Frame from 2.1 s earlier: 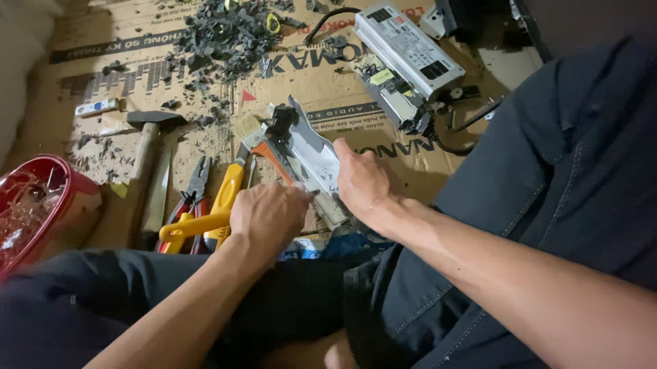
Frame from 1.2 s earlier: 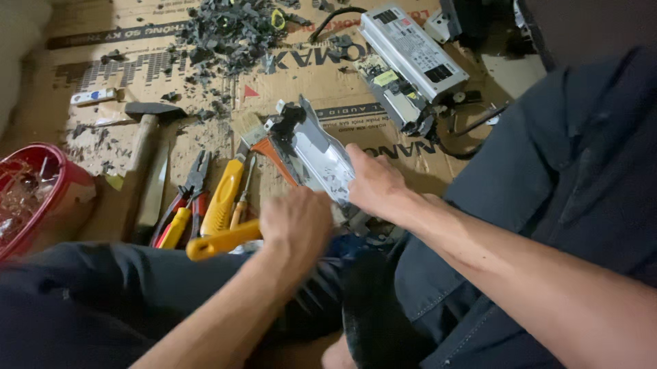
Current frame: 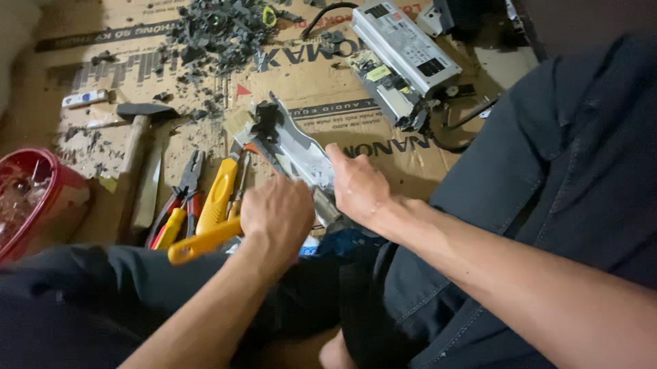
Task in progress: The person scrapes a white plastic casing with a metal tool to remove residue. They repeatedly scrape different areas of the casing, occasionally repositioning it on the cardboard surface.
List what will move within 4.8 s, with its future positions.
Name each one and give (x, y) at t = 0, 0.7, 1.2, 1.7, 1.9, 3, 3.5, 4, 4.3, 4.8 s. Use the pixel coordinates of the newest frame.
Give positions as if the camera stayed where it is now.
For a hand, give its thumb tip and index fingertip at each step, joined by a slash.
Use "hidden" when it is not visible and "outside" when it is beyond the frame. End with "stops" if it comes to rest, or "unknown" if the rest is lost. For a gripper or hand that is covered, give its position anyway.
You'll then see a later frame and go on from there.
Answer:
white open casing: (298, 154) (318, 139) (324, 163) (313, 173) (314, 187) stops
flat metal blade with yellow handle: (228, 231) (189, 242) (161, 248) (167, 247) (180, 244) (212, 162) (207, 165) (212, 175) (215, 175) (211, 178)
left hand: (296, 202)/(294, 216) (275, 196)/(272, 211) (268, 195)/(266, 201) (278, 204)/(268, 209) (283, 205)/(273, 208) (290, 163)/(276, 175) (278, 162)/(269, 174) (275, 167)/(276, 180) (278, 171)/(280, 186) (277, 166)/(276, 181)
right hand: (340, 183)/(331, 157) (317, 178)/(324, 202) (302, 202)/(299, 213) (317, 183)/(325, 138) (306, 189)/(342, 170) (307, 185)/(331, 179) stops

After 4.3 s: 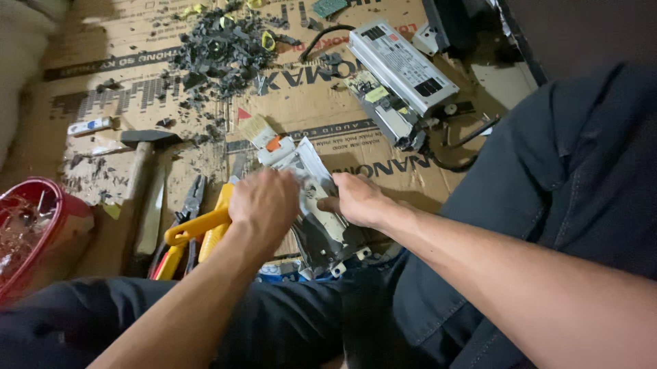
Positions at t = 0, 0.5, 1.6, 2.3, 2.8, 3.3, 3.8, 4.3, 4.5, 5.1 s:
white open casing: (317, 207) (317, 208) (320, 192) (320, 192) (318, 197) (316, 195) (306, 192) (306, 190) (308, 188) (307, 182)
flat metal blade with yellow handle: (218, 218) (214, 223) (227, 236) (236, 211) (253, 225) stops
thin metal tool with wooden handle: (246, 197) (246, 197) (246, 197) (247, 209) (247, 217) (262, 213) hidden hidden hidden hidden
left hand: (281, 195)/(283, 209) (280, 191)/(279, 205) (234, 200)/(207, 196) (260, 239)/(243, 224) (245, 234)/(233, 238) (247, 214)/(234, 230) (312, 234)/(309, 221) (307, 227)/(313, 209) (312, 213)/(316, 203) (318, 208)/(310, 200)
right hand: (309, 205)/(332, 193) (311, 206)/(333, 198) (324, 201)/(348, 185) (324, 203)/(348, 190) (312, 190)/(350, 195) (320, 185)/(345, 189) (317, 206)/(334, 202) (314, 208)/(332, 203) (315, 202)/(336, 197) (316, 197)/(333, 193)

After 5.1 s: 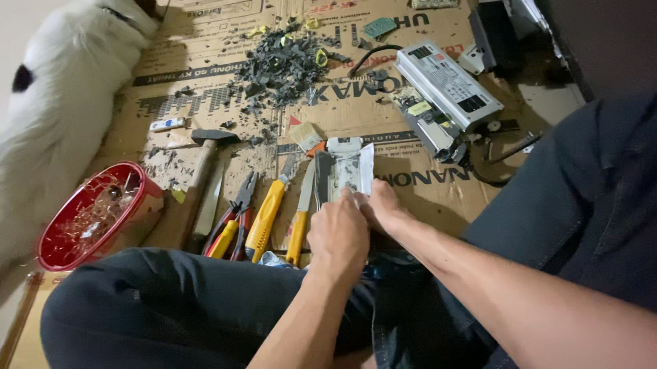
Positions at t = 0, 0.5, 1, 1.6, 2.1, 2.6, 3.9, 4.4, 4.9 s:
white open casing: (345, 187) (347, 189) (342, 190) (346, 193) (348, 191) (340, 191) (342, 201) (339, 188) (335, 190)
left hand: (356, 207)/(349, 201) (359, 211)/(356, 206) (351, 210)/(356, 202) (346, 213)/(348, 206) (361, 201)/(352, 190) (362, 207)/(355, 209) (339, 203)/(342, 196) (354, 201)/(350, 189) (350, 218)/(348, 204)
right hand: (352, 201)/(369, 200) (359, 209)/(370, 200) (353, 204)/(367, 199) (351, 205)/(369, 203) (351, 206)/(364, 204) (349, 205)/(361, 202) (343, 199)/(345, 202) (345, 207)/(352, 204) (349, 213)/(356, 207)

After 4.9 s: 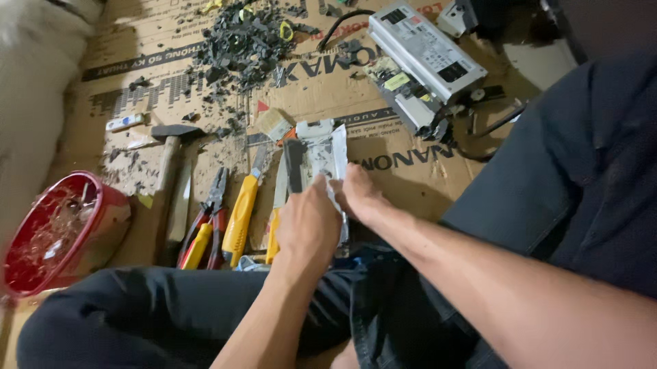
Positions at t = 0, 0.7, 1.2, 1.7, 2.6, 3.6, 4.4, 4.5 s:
white open casing: (318, 174) (326, 181) (328, 179) (333, 182) (335, 180) (336, 184) (331, 188) (331, 193)
left hand: (331, 208)/(330, 192) (316, 185)/(317, 182) (325, 196)/(330, 186) (329, 181)/(329, 174) (329, 175)/(328, 164) (323, 171)/(326, 154) (316, 177)/(317, 163) (319, 175)/(315, 183)
right hand: (334, 198)/(342, 190) (332, 187)/(340, 187) (333, 185)/(350, 177) (326, 184)/(337, 179) (328, 182)/(336, 188) (328, 197)/(337, 184) (352, 175)/(350, 176) (335, 178)/(335, 181)

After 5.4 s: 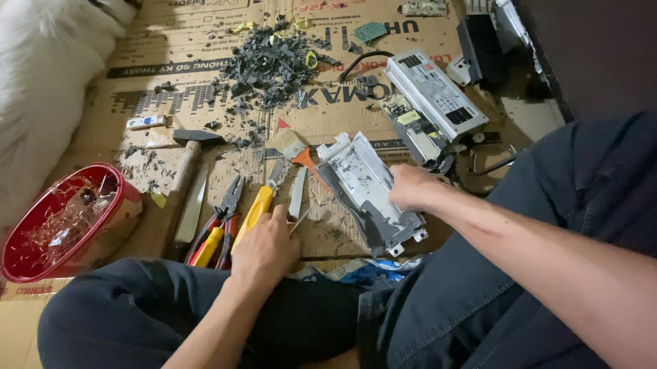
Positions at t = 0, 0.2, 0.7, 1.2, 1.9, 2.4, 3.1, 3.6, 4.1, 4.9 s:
white open casing: (370, 195) (359, 185) (363, 182) (362, 182) (367, 180) (361, 192) (343, 210) (345, 216) (345, 215) (349, 190)
thin metal tool with wooden handle: (296, 225) (283, 240) (283, 240) (283, 240) (283, 240) (283, 240) (283, 240) (283, 240) (283, 240) (284, 227)
paintbrush with orange handle: (302, 157) (302, 157) (302, 157) (302, 157) (291, 165) (257, 167) (257, 172) (304, 174) (307, 193) (171, 188)
left hand: (296, 238)/(289, 225) (258, 217)/(252, 207) (257, 211)/(248, 209) (284, 235)/(273, 238) (311, 214)/(311, 178) (277, 167)/(265, 163) (261, 155)/(254, 167) (290, 153)/(294, 159) (301, 170)/(304, 182) (286, 241)/(263, 231)
right hand: (387, 198)/(392, 182) (378, 179)/(386, 168) (398, 184)/(397, 166) (397, 201)/(392, 176) (406, 190)/(396, 178) (402, 199)/(389, 188) (387, 222)/(375, 210) (386, 221)/(372, 203) (390, 222)/(372, 212) (358, 222)/(375, 165)

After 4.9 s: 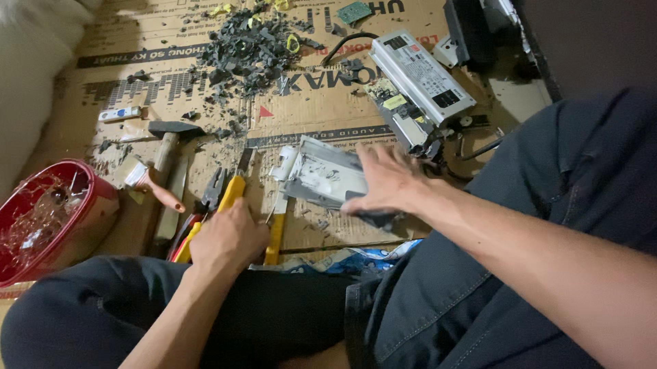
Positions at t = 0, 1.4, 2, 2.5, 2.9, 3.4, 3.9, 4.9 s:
white open casing: (334, 179) (329, 193) (329, 193) (326, 193) (325, 191) (327, 190) (331, 188) (323, 187)
left hand: (272, 233)/(248, 224) (280, 225)/(286, 221) (294, 215)/(303, 202) (294, 213)/(300, 206) (295, 201)/(303, 193) (283, 209)/(290, 200) (301, 209)/(306, 192) (327, 218)/(334, 207)
right hand: (344, 211)/(360, 152) (337, 226)/(326, 165) (351, 206)/(326, 162) (350, 202)/(327, 171) (356, 199)/(326, 163) (354, 203)/(327, 162) (354, 199)/(329, 164) (349, 198)/(330, 167)

